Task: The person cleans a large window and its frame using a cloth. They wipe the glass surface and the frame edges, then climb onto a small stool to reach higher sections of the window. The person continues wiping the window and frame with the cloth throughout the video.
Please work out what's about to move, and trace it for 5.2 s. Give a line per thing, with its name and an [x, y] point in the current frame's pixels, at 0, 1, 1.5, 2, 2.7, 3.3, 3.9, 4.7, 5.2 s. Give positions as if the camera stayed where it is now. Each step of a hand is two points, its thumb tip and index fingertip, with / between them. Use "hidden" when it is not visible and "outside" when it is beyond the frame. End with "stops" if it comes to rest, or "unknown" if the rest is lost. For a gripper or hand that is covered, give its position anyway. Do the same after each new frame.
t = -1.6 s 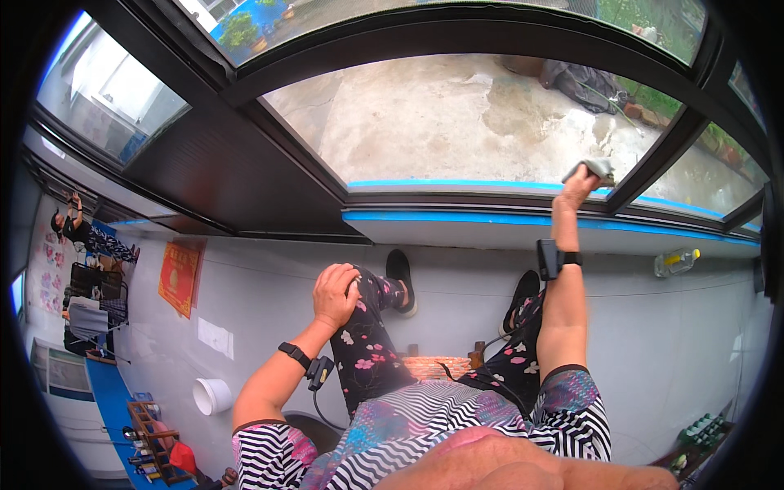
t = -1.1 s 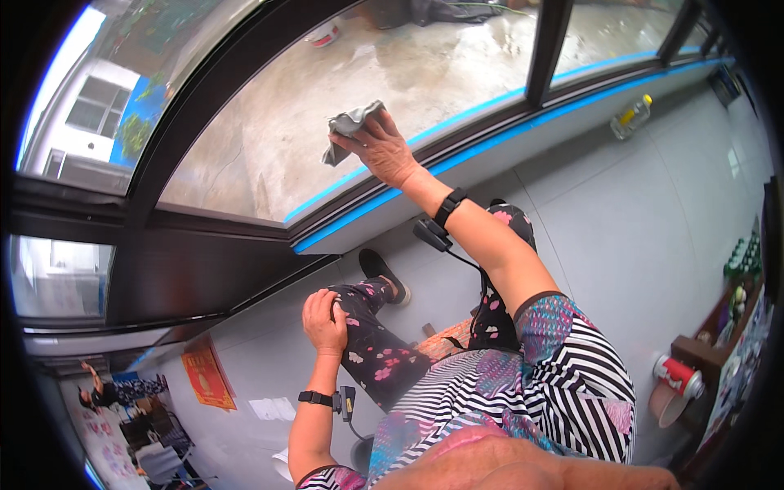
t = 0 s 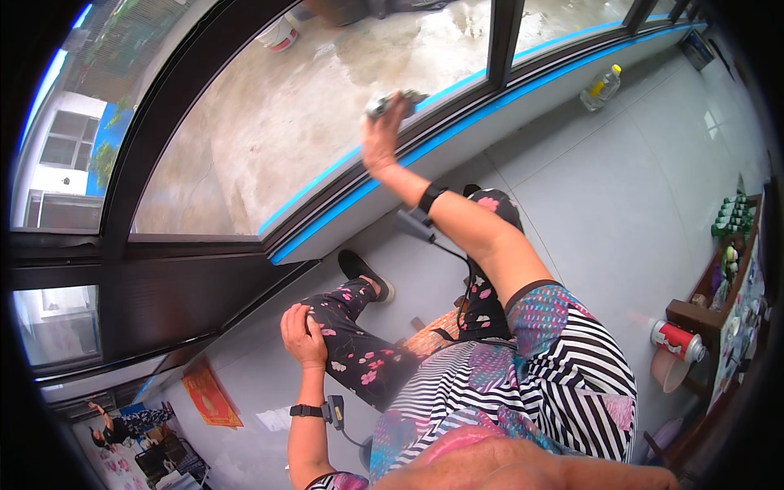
grey cleaning cloth: [393, 104] [410, 120] [413, 109] [493, 74] [316, 131] [479, 43] [293, 132] [366, 40] [222, 157]
left hand: [309, 319]/[307, 308] [309, 318]/[307, 309] [312, 315]/[309, 305] [312, 318]/[308, 308] [317, 312]/[312, 303] [316, 312]/[311, 304] [319, 310]/[314, 302] stops
right hand: [365, 115]/[402, 91] [404, 113]/[405, 108] [417, 96]/[407, 96] [481, 65]/[476, 65] [327, 152]/[297, 135] [462, 43]/[485, 23] [304, 154]/[270, 154] [348, 56]/[353, 18] [240, 172]/[209, 179]

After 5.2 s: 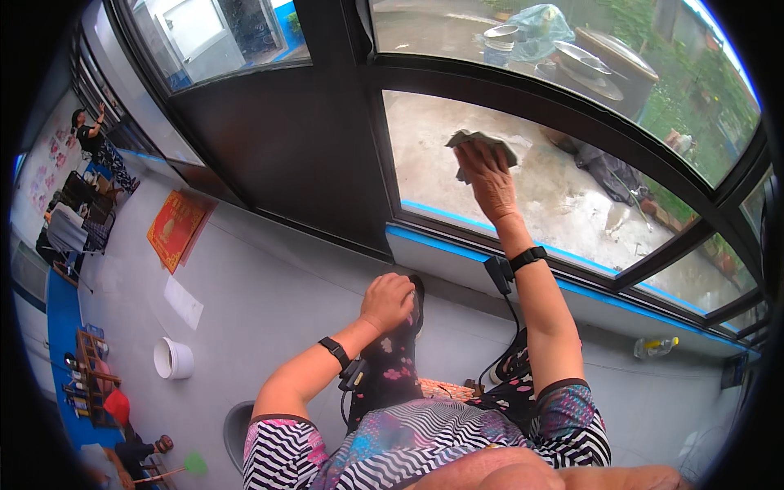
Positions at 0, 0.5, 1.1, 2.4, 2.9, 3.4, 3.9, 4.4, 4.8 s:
grey cleaning cloth: [483, 151] [643, 219] [531, 165] [514, 246] [545, 152] [485, 213] [611, 140] [546, 234] [526, 220]
left hand: [409, 297]/[412, 288] [409, 297]/[410, 289] [408, 297]/[409, 290] [501, 247]/[517, 237] [536, 168]/[566, 171] [479, 235]/[492, 234] [603, 166]/[619, 175] [533, 242]/[541, 241] [510, 225]/[523, 225]
right hand: [477, 171]/[461, 149] [631, 216]/[654, 218] [516, 185]/[512, 164] [511, 245]/[501, 237] [533, 241]/[522, 235] [550, 234]/[541, 227] [537, 238]/[529, 233] [580, 255]/[582, 248] [570, 246]/[570, 238]

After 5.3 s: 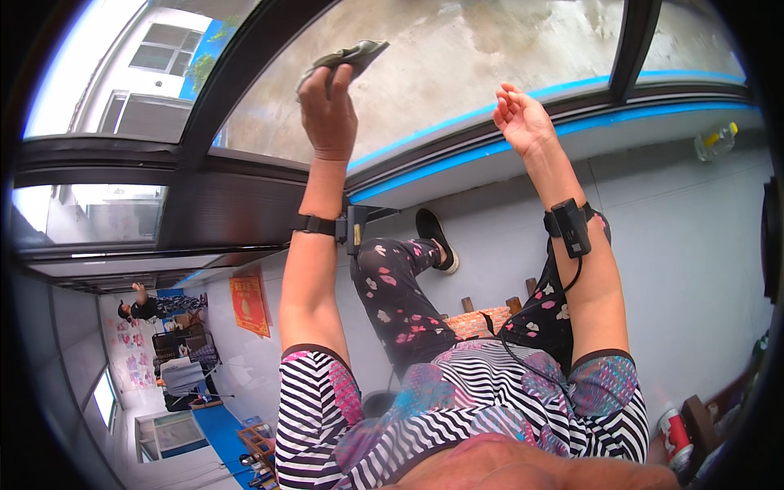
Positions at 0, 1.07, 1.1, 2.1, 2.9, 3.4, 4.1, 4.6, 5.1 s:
grey cleaning cloth: [344, 61] [233, 100] [245, 99] [372, 133] [362, 153] [320, 158] [280, 165] [365, 177] [534, 105]
left hand: [342, 87]/[351, 66] [257, 111]/[232, 105] [267, 104]/[241, 99] [363, 156]/[370, 137] [372, 164]/[364, 151] [315, 161]/[303, 157] [294, 154]/[273, 162] [359, 163]/[363, 162] [517, 98]/[529, 97]
right hand: [509, 93]/[502, 84] [518, 91]/[513, 82] [515, 91]/[510, 82] [512, 89]/[507, 80] [517, 88]/[511, 80] [522, 89]/[516, 80] [523, 92]/[517, 82] [524, 94]/[518, 84] [556, 111]/[548, 101]

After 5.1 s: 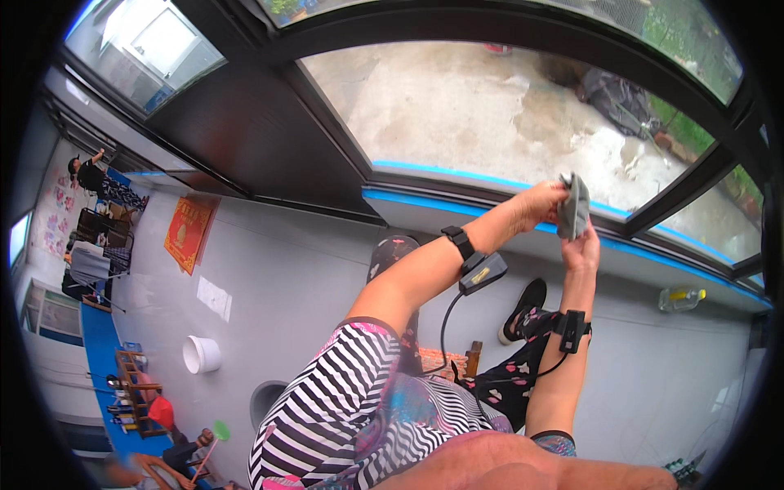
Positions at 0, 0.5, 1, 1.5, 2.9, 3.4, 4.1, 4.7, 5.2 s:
grey cleaning cloth: [573, 206] [483, 283] [491, 282] [497, 283] [482, 278] [468, 262] [481, 272] stops
left hand: [571, 195]/[578, 199] [483, 258]/[490, 263] [489, 264]/[493, 263] [492, 275]/[500, 270] [484, 262]/[483, 254] [469, 244]/[474, 228] [484, 267]/[480, 269] [477, 273]/[480, 265] [476, 259]/[475, 260]
right hand: [583, 219]/[580, 207] [493, 266]/[478, 267] [503, 274]/[495, 276] [512, 265]/[493, 261] [499, 261]/[489, 258] [485, 268]/[487, 258] [491, 269]/[492, 251] [483, 272]/[485, 257] [491, 267]/[487, 260]

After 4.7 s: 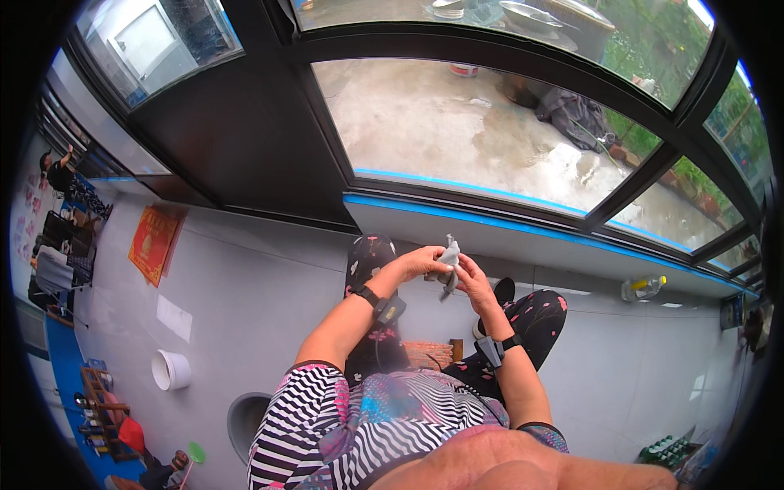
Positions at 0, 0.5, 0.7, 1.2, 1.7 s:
grey cleaning cloth: [448, 265] [453, 268] [445, 260] [418, 263] [336, 252]
left hand: [452, 266]/[453, 260] [451, 253]/[449, 255] [446, 252]/[445, 245] [419, 250]/[423, 249] [330, 235]/[337, 233]
right hand: [457, 265]/[457, 253] [464, 261]/[459, 256] [460, 264]/[456, 252] [442, 235]/[435, 231] [387, 226]/[380, 227]

